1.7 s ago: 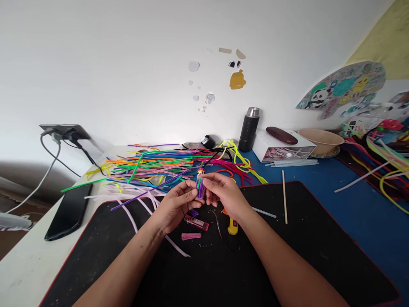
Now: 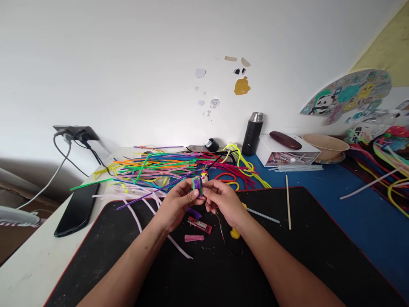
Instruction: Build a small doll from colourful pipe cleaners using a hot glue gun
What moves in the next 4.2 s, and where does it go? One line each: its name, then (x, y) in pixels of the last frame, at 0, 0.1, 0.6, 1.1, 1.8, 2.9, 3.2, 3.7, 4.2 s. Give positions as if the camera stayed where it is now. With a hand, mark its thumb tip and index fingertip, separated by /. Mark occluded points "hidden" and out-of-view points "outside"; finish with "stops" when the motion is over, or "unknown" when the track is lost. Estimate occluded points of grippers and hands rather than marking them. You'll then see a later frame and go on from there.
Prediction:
left hand: (202, 191)/(200, 185) (201, 190)/(200, 186) (198, 188)/(195, 182) (199, 189)/(196, 183) (207, 194)/(202, 187) (202, 188)/(203, 184) (202, 187)/(203, 185) (202, 187)/(204, 184) (210, 199)/(210, 186)

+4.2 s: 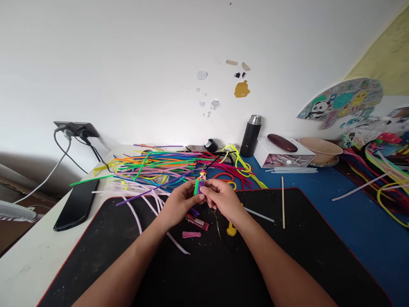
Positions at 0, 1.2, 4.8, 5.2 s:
purple and green pipe cleaner doll body: (199, 188) (209, 178) (200, 185) (202, 182)
folded pink pipe cleaner piece: (191, 235) (198, 240) (184, 182) (184, 182)
left hand: (208, 196)/(208, 185) (190, 234)/(189, 240) unknown
right hand: (199, 187)/(199, 188) (208, 177)/(211, 182) (199, 185)/(200, 188) (201, 182)/(201, 184)

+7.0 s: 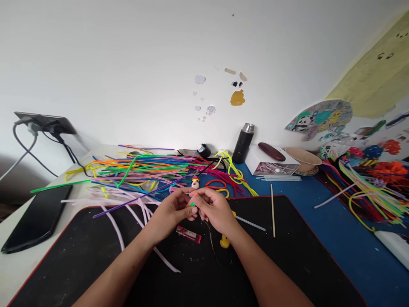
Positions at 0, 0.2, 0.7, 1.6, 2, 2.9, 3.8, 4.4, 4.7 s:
purple and green pipe cleaner doll body: (192, 206) (194, 206) (193, 202) (193, 201) (193, 203) (177, 185) stops
left hand: (201, 211)/(199, 193) (199, 206)/(199, 195) (199, 208)/(201, 196) (199, 205)/(202, 194) (196, 203)/(198, 197) (181, 186)/(179, 186) stops
right hand: (191, 196)/(190, 197) (191, 196)/(191, 199) (194, 195)/(191, 196) (193, 197)/(191, 195) (194, 195)/(191, 195) (200, 180)/(200, 176) (192, 185)/(193, 178) stops

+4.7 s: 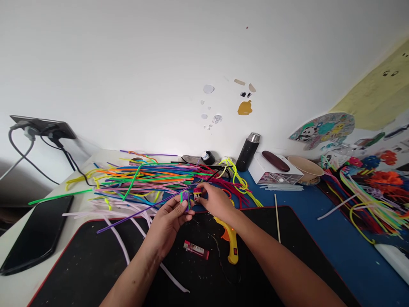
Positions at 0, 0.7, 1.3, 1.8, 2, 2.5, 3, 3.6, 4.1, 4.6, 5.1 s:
purple and green pipe cleaner doll body: (185, 199) (196, 208) (197, 209) (197, 208) (197, 208) (198, 209) (197, 208) (198, 208) (198, 208) (198, 208) (194, 206)
left hand: (190, 201)/(187, 200) (202, 212)/(200, 209) (203, 213)/(201, 208) (203, 213)/(201, 208) (203, 213)/(202, 208) (203, 214)/(202, 209) (203, 213)/(202, 209) (204, 213)/(202, 209) (205, 213)/(202, 209) (205, 213)/(202, 209) (202, 210)/(198, 207)
right hand: (197, 199)/(196, 188) (202, 195)/(201, 181) (202, 200)/(200, 185) (202, 199)/(200, 186) (202, 199)/(200, 186) (202, 200)/(200, 187) (201, 200)/(199, 186) (201, 200)/(199, 186) (200, 199)/(199, 185) (201, 199)/(200, 184) (202, 195)/(202, 181)

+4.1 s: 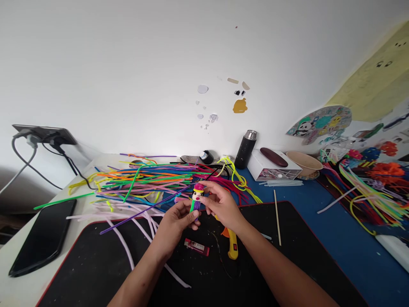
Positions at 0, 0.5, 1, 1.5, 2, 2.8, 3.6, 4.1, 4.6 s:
purple and green pipe cleaner doll body: (196, 206) (196, 206) (193, 204) (183, 197) (184, 199) (186, 199) (204, 214) (195, 207) (181, 199)
long magenta pipe cleaner: hidden hidden hidden hidden hidden hidden hidden (243, 187) (209, 205)
left hand: (202, 210)/(200, 207) (203, 210)/(200, 207) (200, 208)/(197, 205) (189, 200)/(186, 198) (191, 202)/(189, 199) (192, 203)/(185, 200) (211, 222)/(208, 217) (200, 210)/(198, 208) (187, 202)/(187, 196)
right hand: (199, 197)/(197, 184) (199, 197)/(198, 183) (201, 193)/(201, 180) (197, 196)/(196, 187) (196, 197)/(193, 185) (227, 184)/(225, 183) (224, 179)/(224, 182) (236, 173)/(239, 181) (206, 207)/(213, 212)

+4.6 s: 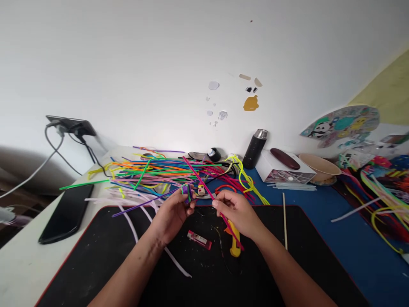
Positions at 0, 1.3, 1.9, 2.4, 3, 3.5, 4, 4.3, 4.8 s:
purple and green pipe cleaner doll body: (186, 191) (160, 183) (162, 183) (170, 187) (175, 192) (178, 195) (185, 192) (191, 195) (199, 204)
long magenta pipe cleaner: (213, 200) (201, 201) (203, 206) (213, 211) (208, 218) (188, 200) (207, 189) (205, 189) (204, 192)
yellow hot glue gun: (235, 238) (235, 238) (234, 224) (238, 208) (239, 205) stops
left hand: (191, 194)/(192, 189) (168, 181)/(165, 183) (170, 182)/(167, 183) (178, 188)/(176, 188) (191, 196)/(190, 199) (193, 190)/(186, 201) (194, 190)/(196, 192) (198, 194)/(200, 199) (209, 207)/(208, 191)
right hand: (210, 201)/(216, 207) (233, 219)/(231, 211) (233, 220)/(234, 217) (236, 201)/(239, 201) (235, 195)/(234, 196) (190, 206)/(189, 209) (206, 191)/(202, 197) (206, 191)/(202, 197) (200, 199)/(198, 199)

